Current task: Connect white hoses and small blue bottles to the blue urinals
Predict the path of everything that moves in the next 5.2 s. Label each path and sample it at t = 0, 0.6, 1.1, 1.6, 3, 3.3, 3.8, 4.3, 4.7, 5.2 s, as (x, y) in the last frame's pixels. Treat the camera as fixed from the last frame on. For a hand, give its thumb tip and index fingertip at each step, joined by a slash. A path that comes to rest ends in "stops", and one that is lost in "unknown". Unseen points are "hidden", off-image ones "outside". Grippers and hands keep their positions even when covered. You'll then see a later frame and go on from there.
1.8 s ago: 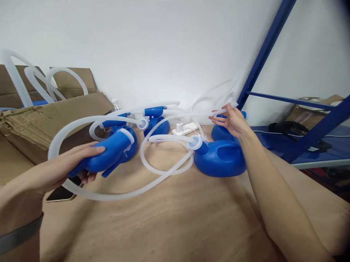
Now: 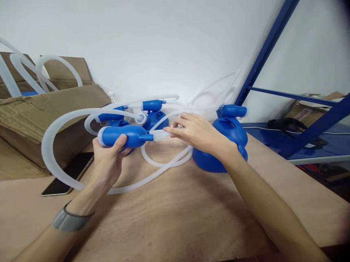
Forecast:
small blue bottle: (124, 136) (126, 137) (129, 138) (128, 141) (137, 154) (138, 151) (144, 116) (147, 117) (148, 120) (152, 119)
white corrugated hose: (148, 159) (149, 159) (151, 157) (152, 157) (160, 162) (163, 162) (159, 154) (156, 155) (158, 155) (163, 154)
left hand: (127, 133)/(111, 134) (127, 132)/(112, 136) (131, 136)/(118, 126) (132, 140)/(117, 133) (146, 162)/(118, 148) (150, 165)/(122, 145) (151, 126)/(132, 99) (156, 124)/(135, 104) (161, 129)/(137, 109) (163, 130)/(140, 106)
right hand: (173, 132)/(166, 130) (171, 135)/(162, 132) (168, 137)/(169, 137) (169, 138)/(169, 138) (162, 152)/(167, 153) (162, 153)/(175, 154) (178, 127)/(174, 119) (180, 118)/(175, 116) (181, 115)/(178, 117) (189, 112)/(185, 119)

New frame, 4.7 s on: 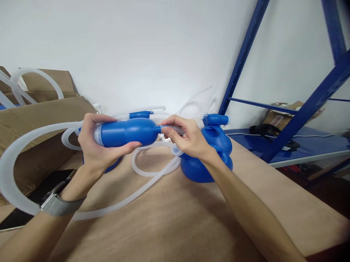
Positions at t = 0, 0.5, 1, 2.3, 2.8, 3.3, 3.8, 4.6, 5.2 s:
small blue bottle: (127, 133) (131, 132) (121, 123) (125, 129) (126, 131) (132, 129) (131, 129) (131, 128) (129, 126)
left hand: (142, 141)/(115, 123) (143, 142)/(118, 119) (126, 126)/(104, 117) (135, 137)/(109, 121) (137, 146)/(108, 126) (137, 133)/(118, 123) (138, 134)/(117, 121) (138, 133)/(117, 122) (138, 131)/(116, 119)
right hand: (160, 127)/(159, 129) (167, 125)/(164, 131) (168, 114)/(161, 120) (154, 128)/(157, 136) (153, 129)/(156, 138) (151, 128)/(156, 136) (151, 129)/(154, 137) (158, 127)/(160, 138) (161, 123)/(167, 134)

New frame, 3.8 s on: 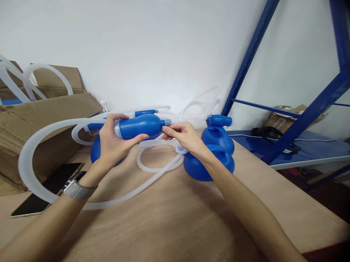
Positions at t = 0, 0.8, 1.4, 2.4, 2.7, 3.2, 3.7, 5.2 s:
right hand: (160, 128)/(161, 135) (165, 126)/(166, 136) (168, 122)/(173, 133) (167, 131)/(170, 124) (168, 131)/(166, 122) (166, 137)/(162, 121) (167, 135)/(162, 120) (166, 133)/(169, 118)

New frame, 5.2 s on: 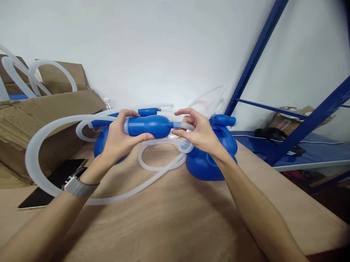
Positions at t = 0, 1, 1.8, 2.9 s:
small blue bottle: (148, 127) (151, 131) (146, 126) (158, 125)
white corrugated hose: (143, 165) (142, 166) (141, 166) (133, 170)
left hand: (153, 133)/(138, 118) (155, 139)/(142, 121) (149, 127)/(137, 119) (158, 120)/(151, 123)
right hand: (171, 131)/(173, 116) (169, 139)/(169, 124) (172, 127)/(170, 118) (204, 159)/(206, 154)

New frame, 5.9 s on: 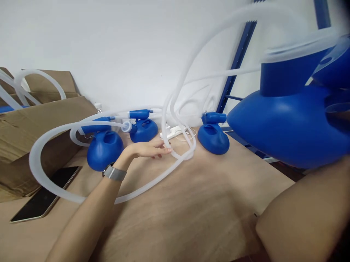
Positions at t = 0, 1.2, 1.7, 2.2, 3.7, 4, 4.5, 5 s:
small blue bottle: hidden (267, 97) (251, 111) (238, 122) stops
blue urinal: hidden (252, 125) (245, 137) (239, 148) stops
blue urinal: (213, 138) (213, 138) (213, 138) (213, 138) (179, 168) (172, 175) (166, 174) (165, 183)
small blue bottle: (214, 118) (214, 118) (214, 118) (214, 118) (171, 138) (161, 143) (153, 146) (152, 145)
white corrugated hose: (189, 103) (189, 103) (189, 103) (189, 103) (139, 100) (110, 102) (118, 86) (114, 94)
left hand: (172, 154)/(174, 148) (178, 165)/(174, 155) (177, 165)/(173, 155) (176, 164)/(172, 154) (148, 148)/(147, 145) (134, 139)/(136, 137) (76, 119)/(74, 124) (150, 138)/(144, 140)

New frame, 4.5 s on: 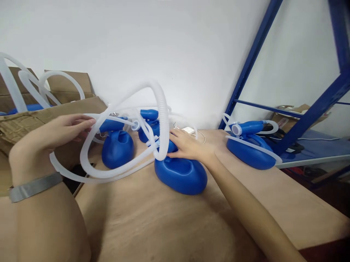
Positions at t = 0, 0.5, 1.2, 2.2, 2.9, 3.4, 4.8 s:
blue urinal: (181, 174) (181, 183) stops
white corrugated hose: (137, 89) (133, 96) (130, 93) (131, 94) (140, 94) (140, 95) (147, 101)
left hand: (99, 119)/(94, 123) (166, 139)/(158, 141) (163, 136)/(156, 138) (161, 134)/(152, 139) (162, 133)/(154, 138) (162, 133)/(154, 140) (158, 142)/(156, 141)

